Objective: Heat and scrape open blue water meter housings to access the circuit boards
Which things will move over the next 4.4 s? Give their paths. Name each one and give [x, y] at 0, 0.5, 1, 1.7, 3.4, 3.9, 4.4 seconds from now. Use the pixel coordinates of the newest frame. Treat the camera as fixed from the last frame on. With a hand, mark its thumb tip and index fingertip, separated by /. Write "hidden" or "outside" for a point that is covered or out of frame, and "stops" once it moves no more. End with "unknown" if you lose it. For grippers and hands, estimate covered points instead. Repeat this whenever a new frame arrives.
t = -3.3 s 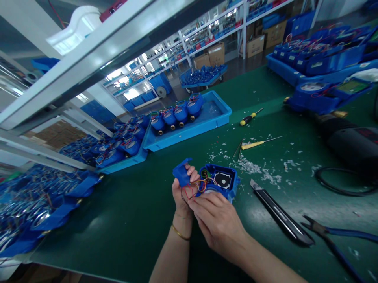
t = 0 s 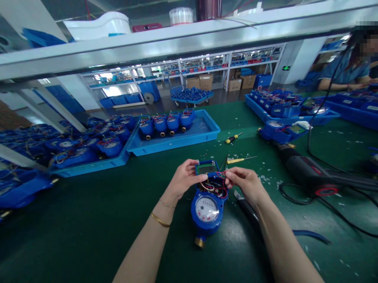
blue LCD circuit board module: [207, 169] [203, 167] [200, 165] [203, 170] stops
black heat gun: [308, 172] [308, 172] [308, 172] [308, 172] hidden hidden [303, 249]
right hand: [224, 173]/[224, 177] [219, 165]/[218, 170] [238, 178]/[235, 171] [328, 176]/[330, 167] unknown

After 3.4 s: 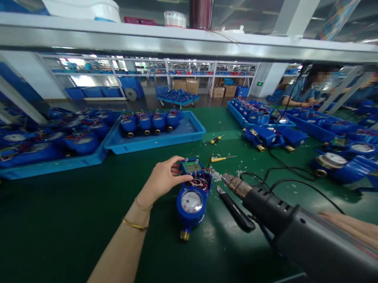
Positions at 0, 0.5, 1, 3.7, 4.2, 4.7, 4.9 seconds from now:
black heat gun: hidden hidden [270, 226] [261, 192] [248, 186] stops

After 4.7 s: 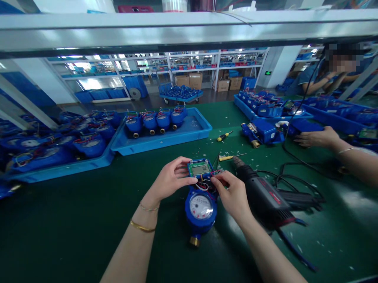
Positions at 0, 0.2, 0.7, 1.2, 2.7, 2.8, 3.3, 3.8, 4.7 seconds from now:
blue LCD circuit board module: [200, 168] [199, 167] [200, 167] [200, 166] [196, 164] [196, 164] [194, 163] stops
left hand: [200, 182]/[194, 163] [198, 179]/[193, 161] [199, 177]/[194, 162] [199, 176]/[195, 160] [195, 172]/[190, 163] [194, 172]/[189, 163] [193, 169]/[187, 163] [199, 171]/[191, 163] [203, 174]/[195, 168]
right hand: [214, 177]/[212, 184] [212, 179]/[211, 187] [211, 181]/[206, 180] [214, 171]/[211, 176] [209, 165]/[207, 170] [208, 166]/[205, 170] [205, 169]/[202, 173] [208, 168]/[204, 171] [210, 168]/[206, 165]

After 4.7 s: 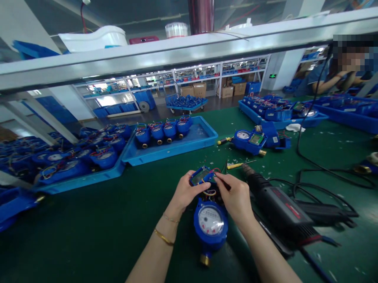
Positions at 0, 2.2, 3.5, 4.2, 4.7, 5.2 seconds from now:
blue-handled cutting pliers: [314, 253] [327, 245] [229, 170] [224, 188] stops
left hand: [211, 184]/[203, 177] [210, 179]/[207, 174] [207, 179]/[209, 175] stops
right hand: [217, 178]/[213, 175] [313, 255]/[302, 248] [224, 180]/[221, 171] [230, 196]/[228, 175] [229, 197]/[228, 176] [228, 194]/[224, 174]

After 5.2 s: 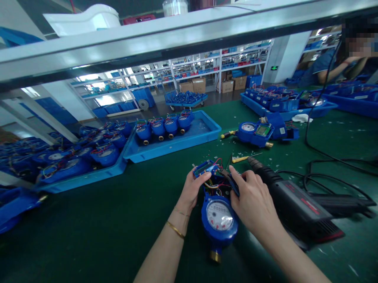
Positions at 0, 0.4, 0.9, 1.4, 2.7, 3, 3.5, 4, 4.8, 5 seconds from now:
blue-handled cutting pliers: [231, 181] [232, 180] [236, 184] [230, 174] [225, 172] [225, 172] [227, 172] [229, 174] [227, 170] [225, 171]
left hand: [212, 173]/[211, 168] [211, 174]/[208, 171] [209, 170]/[212, 167] [208, 167]/[213, 170] stops
right hand: [235, 187]/[230, 167] [235, 184]/[228, 168] [240, 187]/[229, 169] [239, 173]/[226, 160] [234, 168]/[224, 163] [235, 167]/[226, 165] [238, 170]/[230, 167] [238, 173]/[233, 169] [235, 167]/[229, 166] [234, 166]/[229, 166]

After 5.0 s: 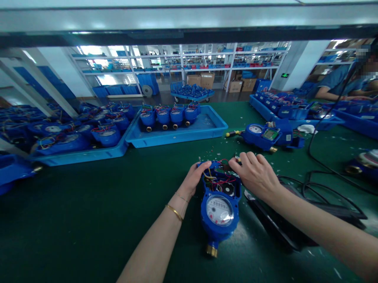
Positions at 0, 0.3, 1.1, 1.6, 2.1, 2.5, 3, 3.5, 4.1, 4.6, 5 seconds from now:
blue LCD circuit board module: [208, 165] [207, 166] [207, 165] [212, 163] [218, 167] [231, 168] [231, 168] [230, 169] [228, 161] [230, 163] [232, 164]
blue-handled cutting pliers: [234, 166] [232, 167] [257, 234] [255, 239] stops
left hand: [213, 161]/[215, 167] [212, 161]/[215, 167] [209, 160]/[212, 164] [216, 161]/[213, 161] [217, 159]/[212, 164] [238, 170]/[237, 181] [202, 150]/[205, 162] [229, 174]/[223, 176] [223, 170]/[216, 165] [226, 171]/[218, 167] [234, 179]/[233, 177]
right hand: [240, 164]/[235, 163] [238, 163]/[235, 166] [261, 235]/[249, 222] [245, 179]/[239, 179] [240, 171]/[238, 181] [240, 174]/[236, 176] [242, 174]/[241, 180] [244, 174]/[242, 182] [245, 171]/[238, 164] [239, 169]/[234, 165] [238, 168]/[236, 167]

